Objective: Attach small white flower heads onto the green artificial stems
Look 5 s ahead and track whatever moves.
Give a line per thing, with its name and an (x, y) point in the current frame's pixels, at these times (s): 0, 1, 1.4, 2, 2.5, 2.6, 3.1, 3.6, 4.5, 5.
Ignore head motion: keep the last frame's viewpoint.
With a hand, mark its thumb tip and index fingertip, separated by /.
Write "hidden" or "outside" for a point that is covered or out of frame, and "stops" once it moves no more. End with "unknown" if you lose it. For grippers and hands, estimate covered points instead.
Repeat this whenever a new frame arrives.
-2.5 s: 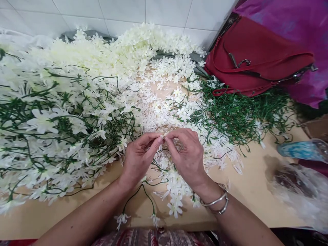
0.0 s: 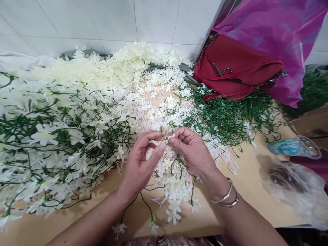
green stem with white flowers: (165, 156) (164, 161) (164, 161) (164, 160) (164, 160) (165, 160) (165, 161) (165, 161) (57, 87) hidden
left hand: (160, 140)/(163, 136) (164, 145)/(165, 152) (163, 147)/(163, 154) (161, 146)/(160, 155) (161, 146)/(159, 154) (161, 146)/(159, 154) (162, 146)/(162, 153) (161, 147)/(162, 153) (104, 114)/(125, 106) (156, 138)/(158, 133)
right hand: (167, 139)/(173, 139) (170, 145)/(173, 145) (167, 146)/(172, 147) (164, 145)/(168, 146) (163, 145)/(166, 145) (163, 144)/(166, 145) (167, 144)/(167, 141) (165, 145)/(168, 145) (176, 134)/(174, 132) (175, 149)/(177, 151)

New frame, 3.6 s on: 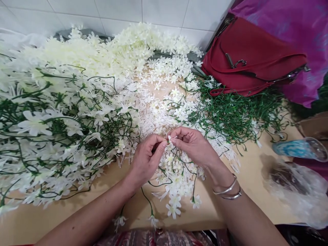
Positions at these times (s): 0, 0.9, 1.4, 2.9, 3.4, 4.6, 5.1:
green stem with white flowers: (168, 157) (45, 66) hidden hidden hidden hidden hidden
green stem with white flowers: (177, 160) (177, 160) (178, 156) (162, 154) (165, 159) stops
thin white flower stamen: hidden hidden hidden hidden (194, 119) (172, 133) (168, 136)
left hand: (165, 142)/(164, 149) (104, 103)/(128, 95) (160, 133)/(162, 128) (163, 136)/(165, 139) (168, 139)/(165, 146) (165, 138)/(165, 137) (167, 141)/(167, 141)
right hand: (169, 140)/(171, 140) (183, 129)/(179, 127) (178, 145)/(180, 148) (188, 132)/(185, 132) (199, 112)/(196, 115) (175, 131)/(181, 130) (167, 139)/(168, 134)

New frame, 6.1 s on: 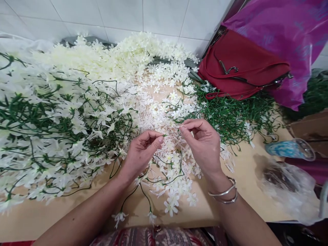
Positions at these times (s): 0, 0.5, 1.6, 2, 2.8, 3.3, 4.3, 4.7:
green stem with white flowers: (164, 157) (168, 158) (168, 158) (168, 158) (168, 158) (168, 159) (167, 149) (166, 150)
thin white flower stamen: (179, 127) (180, 126) (173, 132) (172, 133) (172, 132) hidden hidden hidden
small white flower head: hidden (159, 122) (171, 130) (173, 130) (174, 127) (188, 123) (176, 133) (174, 133)
left hand: (163, 139)/(162, 142) (157, 127)/(160, 120) (172, 130)/(168, 130) (173, 133)/(171, 133) (172, 130)/(173, 130) (171, 149)/(173, 147) (171, 136)/(170, 136) (170, 135)/(169, 136)
right hand: (180, 128)/(185, 129) (183, 126)/(187, 122) (176, 132)/(179, 135) (175, 132)/(180, 133) (175, 131)/(178, 125) (187, 123)/(190, 125) (175, 131)/(176, 135) (172, 131)/(175, 135)

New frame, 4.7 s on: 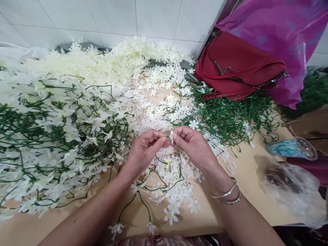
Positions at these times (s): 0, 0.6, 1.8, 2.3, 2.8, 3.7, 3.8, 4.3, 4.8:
green stem with white flowers: (164, 154) (165, 155) (163, 156) (165, 157) (168, 163) (168, 168) stops
left hand: (168, 139)/(166, 140) (166, 139)/(165, 141) (165, 139)/(165, 141) (165, 137)/(166, 138) (173, 158)/(175, 159) (161, 134)/(160, 129) (161, 132)/(160, 130) (163, 134)/(160, 134) (162, 133)/(162, 132)
right hand: (169, 135)/(172, 139) (166, 135)/(170, 139) (167, 136)/(170, 137) (169, 136)/(172, 134) (174, 142)/(174, 146) (175, 139)/(171, 142) (175, 137)/(172, 141) (168, 140)/(170, 138) (167, 142)/(166, 139)

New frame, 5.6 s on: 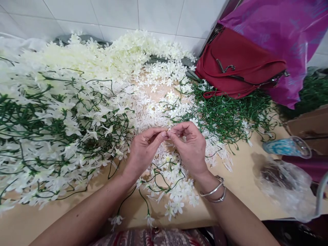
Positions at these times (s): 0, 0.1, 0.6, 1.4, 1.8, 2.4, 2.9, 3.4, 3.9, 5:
small white flower head: (169, 130) (172, 128) (183, 122) (181, 124) (182, 124) (183, 123) (168, 155) (175, 137) (168, 138) (165, 139)
green stem with white flowers: (156, 179) (156, 179) (156, 179) (159, 181) (160, 177) (158, 160) (158, 159) (159, 151) (162, 154) (161, 158)
left hand: (167, 134)/(169, 131) (167, 135)/(170, 132) (175, 155)/(175, 157) (159, 177)/(161, 176) (162, 171)/(161, 172) (154, 144)/(158, 139) (154, 149)/(155, 153) (159, 133)/(158, 136) (165, 137)/(163, 141) (165, 140)/(162, 146)
right hand: (170, 131)/(174, 130) (170, 131)/(174, 126) (182, 123)/(186, 125) (180, 124)/(184, 126) (180, 123)/(184, 125) (181, 123)/(184, 124) (165, 155)/(169, 156) (173, 137)/(175, 138) (168, 138)/(170, 139) (165, 140)/(170, 141)

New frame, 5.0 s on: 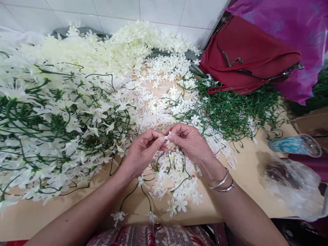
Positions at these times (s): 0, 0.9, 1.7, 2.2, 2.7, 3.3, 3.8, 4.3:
green stem with white flowers: (173, 161) (173, 161) (173, 161) (173, 161) (167, 159) (158, 151) hidden hidden
right hand: (168, 137)/(173, 138) (168, 137)/(170, 131) (166, 138)/(170, 137) (180, 124)/(179, 123) (164, 153)/(165, 156) (167, 145)/(168, 142) (168, 135)/(171, 136) (176, 134)/(175, 139)

